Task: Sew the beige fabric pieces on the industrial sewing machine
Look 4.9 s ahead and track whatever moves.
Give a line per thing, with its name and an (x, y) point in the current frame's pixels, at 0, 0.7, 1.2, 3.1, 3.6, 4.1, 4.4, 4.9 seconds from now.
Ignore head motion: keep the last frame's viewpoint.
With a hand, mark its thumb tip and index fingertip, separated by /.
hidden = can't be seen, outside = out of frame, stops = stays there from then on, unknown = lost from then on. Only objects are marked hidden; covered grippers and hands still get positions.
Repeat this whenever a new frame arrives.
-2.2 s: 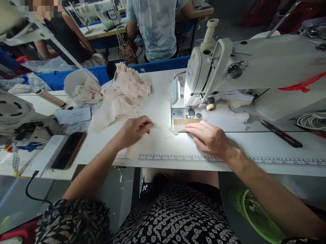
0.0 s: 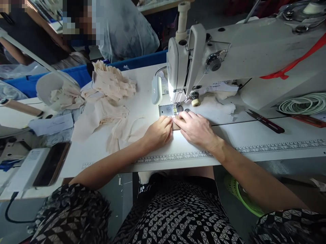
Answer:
sheer beige fabric piece: (140, 130) (142, 126) (142, 126) (156, 170) hidden hidden hidden hidden
beige fabric piece with white panel attached: (117, 136) (118, 133) (119, 132) (159, 170) hidden hidden hidden hidden
small white fabric piece: (219, 108) (219, 108) (219, 108) (219, 108) (211, 106) (213, 105) (191, 119) (172, 120)
sheer beige fabric piece: hidden hidden hidden hidden (97, 120) (97, 120) (97, 120) (82, 123)
left hand: (172, 128)/(175, 124) (176, 122)/(176, 121) (175, 121)/(176, 118) (145, 169)/(140, 175) (184, 192)/(192, 186) unknown
right hand: (181, 125)/(174, 119) (189, 118)/(182, 117) (187, 103)/(189, 114) (175, 164)/(177, 169) (217, 115)/(215, 114) (217, 109)/(219, 108) (199, 120)/(199, 122) (170, 119)/(171, 121)

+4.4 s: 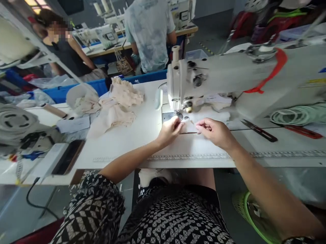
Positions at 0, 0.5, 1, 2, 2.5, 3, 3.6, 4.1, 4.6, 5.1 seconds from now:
small white fabric piece: (190, 125) (173, 126) (175, 126) (173, 128) (173, 127) (175, 126) (174, 127) (174, 127) (178, 123) (180, 122)
sheer beige fabric piece: (110, 119) (101, 122) (107, 126) (129, 129) (150, 134) (153, 134) (152, 134) (149, 130) (147, 127) (150, 123)
left hand: (183, 122)/(179, 127) (134, 116)/(135, 117) (129, 114)/(129, 115) (146, 118)/(144, 120) (170, 125)/(168, 127) (171, 126)/(168, 127) (170, 125)/(168, 126) (172, 133)/(174, 130) (171, 129)/(175, 125) (173, 126)/(177, 123)
right hand: (195, 126)/(195, 127) (170, 124)/(171, 126) (177, 124)/(174, 124) (176, 131)/(176, 132) (176, 131)/(177, 133) (178, 129)/(177, 132) (177, 130)/(175, 128) (176, 130)/(174, 128) (181, 127)/(181, 131) (183, 125)/(181, 127)

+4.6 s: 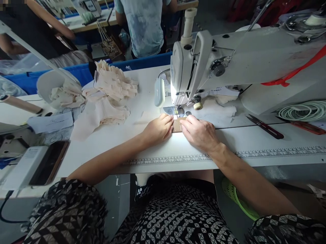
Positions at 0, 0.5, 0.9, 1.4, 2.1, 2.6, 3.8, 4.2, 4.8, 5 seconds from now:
small white fabric piece: (178, 119) (180, 117) (184, 114) (185, 113) (167, 123) (165, 128) (169, 127) (173, 124) (170, 125) (174, 123)
sheer beige fabric piece: (145, 125) (148, 121) (150, 115) (150, 115) (149, 138) (151, 144) (128, 141) (120, 132) stops
sheer beige fabric piece: hidden hidden hidden hidden (94, 118) (94, 118) (94, 118) (96, 122) (115, 150) (133, 153)
left hand: (172, 127)/(176, 121) (174, 123)/(177, 119) (174, 122)/(176, 122) (175, 120)/(175, 120) (160, 116)/(158, 122) (159, 128)/(153, 131) (131, 127)/(129, 129) (120, 112)/(122, 115) (135, 123)/(131, 127) (157, 125)/(155, 128)
right hand: (184, 125)/(183, 128) (185, 122)/(182, 124) (189, 105)/(190, 116) (189, 106)/(193, 118) (167, 127)/(173, 124) (168, 124)/(170, 126) (173, 122)/(172, 126) (179, 122)/(175, 124) (174, 123)/(174, 126) (180, 121)/(176, 121)

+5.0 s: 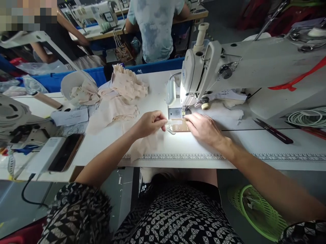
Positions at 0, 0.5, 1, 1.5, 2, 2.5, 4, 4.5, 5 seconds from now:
small white fabric piece: (181, 123) (181, 123) (183, 123) (181, 123) (183, 122) (189, 118) (174, 125) (161, 194) (166, 171)
sheer beige fabric piece: (128, 129) (128, 129) (128, 129) (128, 129) (129, 131) (130, 131) (140, 134) (130, 171) (154, 171)
sheer beige fabric piece: (145, 144) (156, 137) (158, 136) (155, 134) (153, 128) (154, 124) (157, 130) (139, 181) (158, 172)
left hand: (167, 122)/(164, 125) (176, 121)/(174, 123) (177, 121)/(174, 123) (177, 119)/(176, 120) (179, 129)/(181, 128) (185, 122)/(183, 124) (161, 111)/(160, 109) unknown
right hand: (188, 121)/(184, 121) (184, 127)/(182, 128) (188, 126)/(184, 126) (184, 128)/(184, 129) (187, 124)/(184, 127) (193, 120)/(191, 124) (176, 133)/(173, 124) (170, 191)/(168, 196) (180, 167)/(179, 171)

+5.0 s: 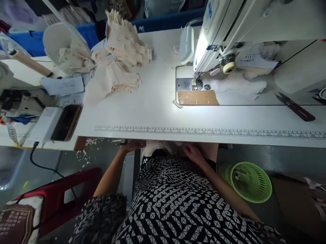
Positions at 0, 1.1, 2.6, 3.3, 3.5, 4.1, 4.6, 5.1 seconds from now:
small white fabric piece: (238, 85) (240, 78) (187, 95) (191, 93) stops
sheer beige fabric piece: (110, 80) (110, 80) (124, 94) (163, 102) (164, 102) (165, 102) (164, 94) (161, 94)
left hand: (151, 145)/(145, 147) (237, 75)/(231, 79) (141, 80)/(138, 83) (186, 93)/(183, 94) (187, 93)/(183, 94) (188, 93)/(183, 95) (188, 91)/(191, 94) (188, 100)/(190, 98)
right hand: (182, 144)/(180, 147) (241, 84)/(239, 84) (211, 103)/(202, 93) (192, 101)/(190, 99) (194, 101)/(191, 98) (197, 98)/(193, 98) (192, 101)/(192, 101) (197, 96)/(192, 97)

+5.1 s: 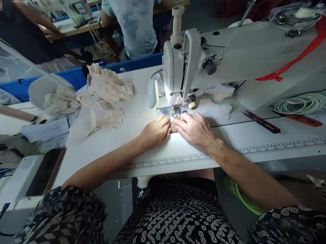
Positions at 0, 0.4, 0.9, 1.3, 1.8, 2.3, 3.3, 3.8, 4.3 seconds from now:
small white fabric piece: (174, 120) (177, 115) (179, 113) (180, 111) (172, 117) (168, 120) (167, 126) stops
sheer beige fabric piece: (144, 127) (144, 124) (145, 122) (146, 120) (149, 128) (153, 136) (112, 153) (117, 145) (117, 145)
sheer beige fabric piece: hidden hidden hidden hidden (92, 120) (92, 120) (92, 120) (107, 133) (125, 147)
left hand: (170, 129)/(173, 124) (172, 124)/(172, 122) (174, 124)/(174, 124) (173, 121)/(173, 122) (159, 114)/(159, 115) (160, 119)/(158, 122) (125, 124)/(126, 124) unknown
right hand: (177, 124)/(174, 124) (183, 118)/(179, 119) (183, 108)/(183, 116) (184, 105)/(187, 116) (183, 114)/(180, 116) (175, 123)/(173, 124) (173, 122)/(175, 127) (182, 122)/(182, 126) (178, 129)/(168, 129)

